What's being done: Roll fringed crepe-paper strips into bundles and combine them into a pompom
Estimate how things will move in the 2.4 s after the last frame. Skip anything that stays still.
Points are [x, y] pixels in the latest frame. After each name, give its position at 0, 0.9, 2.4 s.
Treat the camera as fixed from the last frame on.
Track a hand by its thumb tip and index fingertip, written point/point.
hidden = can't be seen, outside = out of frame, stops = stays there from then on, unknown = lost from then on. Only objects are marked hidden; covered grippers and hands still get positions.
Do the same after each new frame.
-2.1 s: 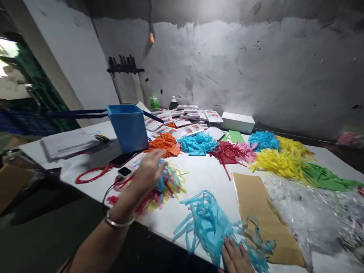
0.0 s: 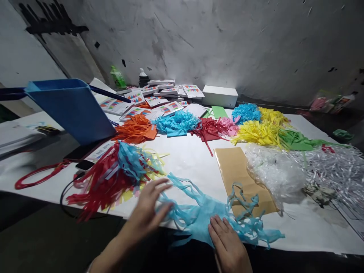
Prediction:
light blue fringed crepe-paper strip: [208, 218] [215, 214] [207, 228]
left hand: [175, 205]/[177, 192] [207, 204]/[205, 209] [199, 225]/[200, 233]
right hand: [222, 242]/[208, 226] [223, 223]/[220, 211] [221, 234]/[215, 235]

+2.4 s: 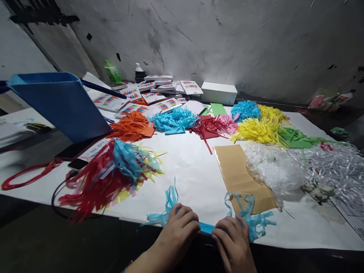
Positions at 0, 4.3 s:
light blue fringed crepe-paper strip: [206, 228] outside
left hand: [197, 225]/[199, 233] [322, 269]/[324, 272]
right hand: [220, 234]/[214, 234] [317, 272]/[300, 267]

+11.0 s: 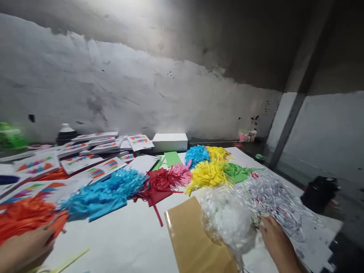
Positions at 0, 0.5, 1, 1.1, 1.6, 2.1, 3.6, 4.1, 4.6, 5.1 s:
stack of orange fringed crepe paper: hidden hidden outside outside outside outside outside [24, 214] [33, 221] [33, 221]
right hand: [253, 221]/[257, 221] [269, 223]/[266, 227] outside outside outside outside unknown

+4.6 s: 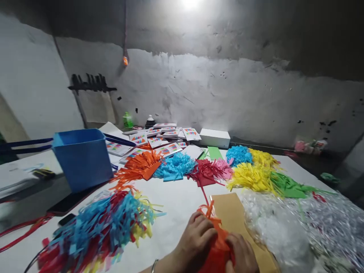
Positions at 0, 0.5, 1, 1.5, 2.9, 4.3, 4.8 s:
orange fringed crepe-paper strip: [218, 244] [218, 259] [254, 257] [201, 257] [201, 266] [200, 268] [198, 269]
left hand: [214, 239]/[220, 242] [221, 231]/[215, 236] outside [164, 240]/[169, 223] [189, 249]/[187, 259] [185, 258]/[184, 266] [194, 266]/outside
right hand: [230, 251]/[222, 238] [243, 271]/[232, 247] [284, 254]/[275, 232] outside [216, 252]/[213, 254] [211, 259]/[208, 259] outside

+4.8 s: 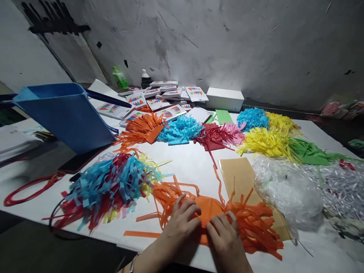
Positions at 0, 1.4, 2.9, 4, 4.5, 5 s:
orange fringed crepe-paper strip: [205, 222] [208, 231] [218, 249] outside outside outside
left hand: [201, 219]/[199, 225] [203, 223]/[199, 231] [213, 245]/[219, 244] outside outside outside/[295, 264]
right hand: [214, 229]/[206, 227] [222, 236]/[214, 235] [225, 228]/[217, 222] outside unknown

